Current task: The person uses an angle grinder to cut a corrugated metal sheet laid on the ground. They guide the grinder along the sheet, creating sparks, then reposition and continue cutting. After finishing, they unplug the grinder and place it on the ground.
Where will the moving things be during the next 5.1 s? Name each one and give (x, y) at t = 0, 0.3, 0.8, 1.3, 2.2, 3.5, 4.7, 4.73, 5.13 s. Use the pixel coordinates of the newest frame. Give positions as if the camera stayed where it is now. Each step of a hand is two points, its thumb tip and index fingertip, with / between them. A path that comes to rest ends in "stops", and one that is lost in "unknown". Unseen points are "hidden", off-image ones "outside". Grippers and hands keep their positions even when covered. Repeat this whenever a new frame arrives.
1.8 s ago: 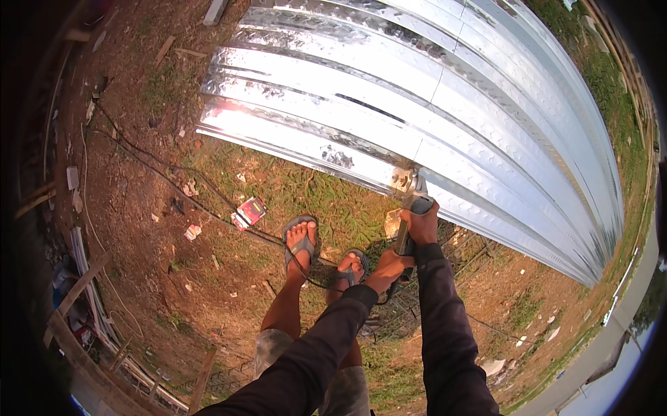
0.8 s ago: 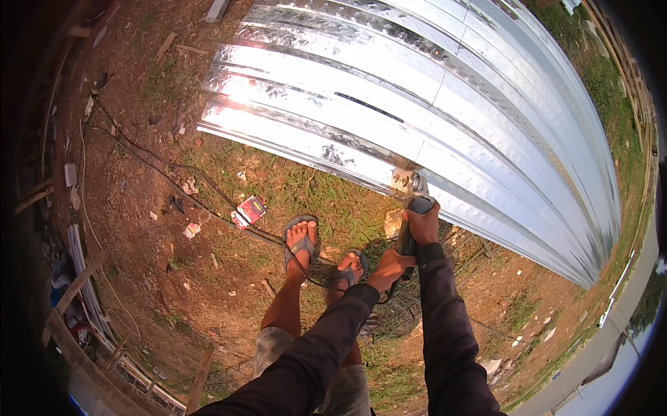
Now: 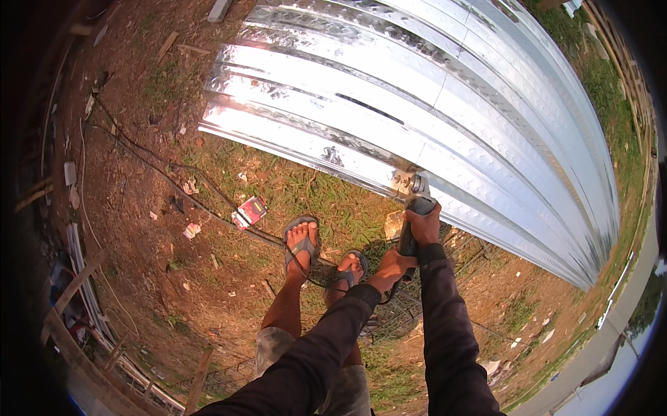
corded angle grinder: (415, 215) (415, 216) (416, 215) (415, 214) (417, 213) (422, 208) (433, 205) stops
left hand: (419, 261)/(415, 257) (420, 260)/(416, 255) (421, 260)/(418, 260) (420, 259)/(416, 258) (421, 259)/(419, 255) (425, 256)/(423, 251) (444, 254)/(432, 247) stops
right hand: (407, 212)/(432, 199) (406, 211)/(432, 198) (407, 211)/(434, 199) (407, 211)/(433, 198) (409, 209)/(437, 196) (414, 203)/(441, 191) (424, 201)/(446, 190) stops

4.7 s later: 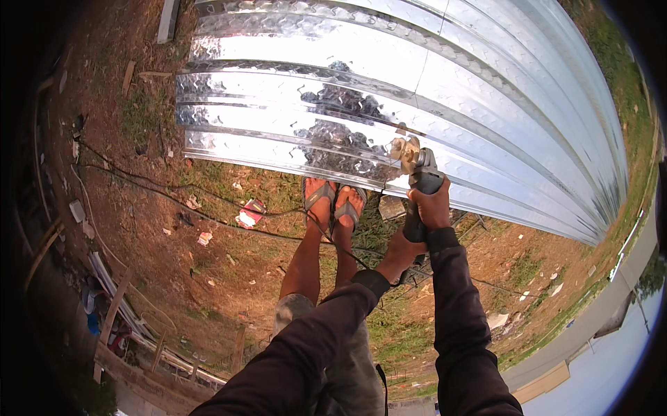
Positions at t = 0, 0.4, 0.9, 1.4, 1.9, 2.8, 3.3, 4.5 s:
corded angle grinder: (420, 193) (420, 192) (421, 193) (419, 190) (421, 189) (422, 182) (422, 179) (430, 169)
left hand: (431, 245)/(421, 234) (431, 242)/(423, 233) (430, 245)/(422, 234) (430, 243)/(421, 231) (431, 241)/(422, 229) (432, 234)/(424, 226) (431, 232)/(427, 224) (432, 225)/(430, 221)
right hand: (410, 191)/(436, 173) (411, 191)/(437, 172) (411, 193)/(437, 174) (410, 189)/(434, 171) (410, 188)/(435, 170) (412, 180)/(439, 164) (412, 178)/(438, 164) (418, 166)/(445, 152)

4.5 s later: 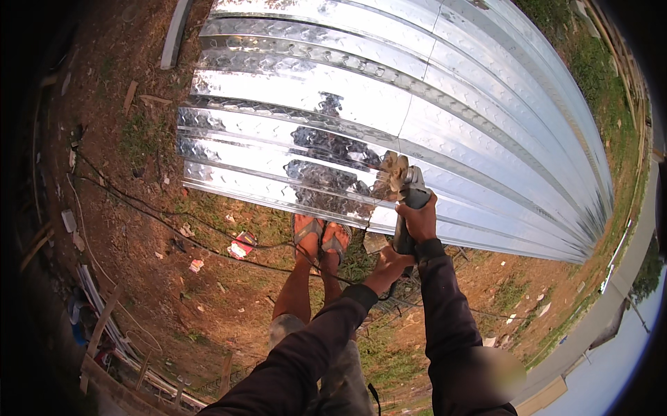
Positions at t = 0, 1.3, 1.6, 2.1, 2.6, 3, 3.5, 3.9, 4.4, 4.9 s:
corded angle grinder: (411, 208) (413, 197) (416, 193) (419, 185) (420, 175) (420, 171) (419, 168) (421, 168) (419, 167) (410, 160)
left hand: (413, 259)/(410, 256) (422, 248)/(415, 240) (426, 243)/(417, 235) (431, 232)/(421, 229) (434, 219)/(429, 220) (434, 214)/(428, 218) (433, 212)/(430, 215) (433, 211)/(428, 214) (434, 208)/(430, 214) (430, 207)/(429, 212)
right hand: (399, 206)/(425, 191) (403, 195)/(428, 183) (405, 191)/(433, 176) (408, 183)/(431, 171) (408, 174)/(429, 163) (409, 171)/(426, 162) (409, 169)/(422, 161) (410, 168)/(427, 158) (407, 168)/(426, 158) (407, 164)/(424, 153)

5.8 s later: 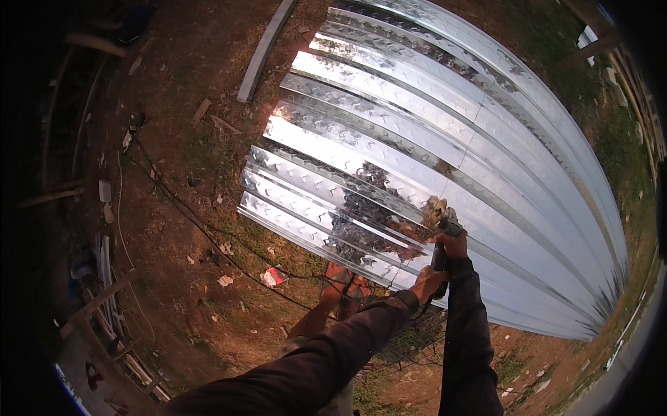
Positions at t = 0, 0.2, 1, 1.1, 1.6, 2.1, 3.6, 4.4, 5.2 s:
corded angle grinder: (445, 238) (445, 239) (446, 238) (444, 237) (449, 233) (447, 235) (448, 251) (471, 265) (458, 274)
left hand: (451, 273)/(448, 281) (452, 274)/(449, 282) (453, 274)/(450, 280) (451, 273)/(448, 278) (458, 268)/(455, 275) (454, 269)/(450, 275) (418, 298)/(412, 288) (259, 232)/(261, 226) (301, 247)/(307, 244)
right hand: (435, 238)/(444, 229) (435, 239)/(448, 229) (435, 237)/(451, 228) (434, 236)/(451, 227) (441, 232)/(445, 229) (438, 233)/(441, 230) (444, 242)/(460, 235) (470, 253)/(479, 249) (458, 262)/(471, 259)

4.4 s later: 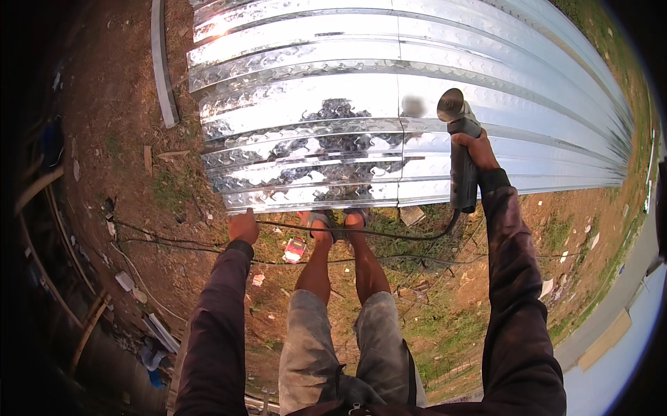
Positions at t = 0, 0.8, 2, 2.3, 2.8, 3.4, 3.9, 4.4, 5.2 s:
corded angle grinder: (463, 148) (455, 162) (442, 186) (436, 142) (427, 137) (423, 136) (423, 132) (424, 127) (426, 128)
left hand: (252, 223)/(251, 216) (296, 212)/(301, 206) (420, 237)/(416, 223) (451, 182)/(446, 179) (442, 166)/(441, 165) (439, 166)/(435, 163) (440, 163)/(439, 164) (442, 157)/(440, 158) (445, 160)/(438, 158)
right hand: (455, 135)/(463, 128) (447, 150)/(460, 141) (435, 171)/(445, 164) (423, 133)/(440, 118) (415, 129)/(432, 116) (413, 129)/(431, 115) (412, 129)/(432, 112) (414, 124)/(432, 107) (416, 125)/(435, 107)

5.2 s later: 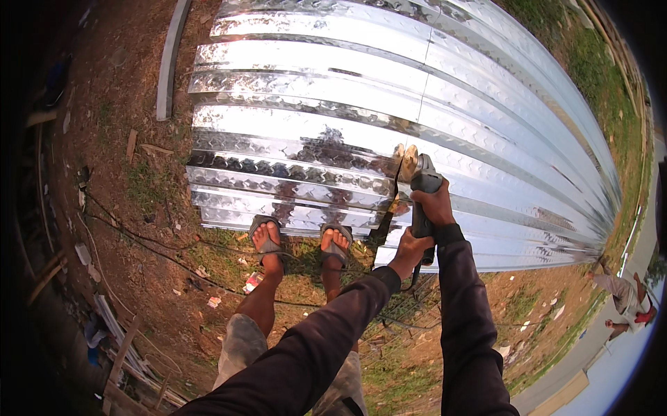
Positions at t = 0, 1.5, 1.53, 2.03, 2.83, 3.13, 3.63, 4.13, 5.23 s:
corded angle grinder: (423, 199) (425, 189) (426, 189) (424, 186) (427, 184) (427, 181) (429, 181) (431, 179) (429, 173)
left hand: (435, 239)/(427, 234) (440, 226)/(438, 227) (440, 226)/(438, 227) (437, 221)/(434, 225) (440, 220)/(439, 220) (440, 219)/(438, 221) (442, 218)/(438, 219) (442, 216)/(440, 215) (444, 211)/(440, 208)
right hand: (414, 194)/(437, 177) (415, 184)/(437, 170) (415, 184)/(437, 169) (414, 181)/(437, 166) (416, 179)/(438, 165) (416, 177)/(439, 163) (418, 175)/(441, 161) (419, 174)/(441, 160) (419, 167)/(438, 156)

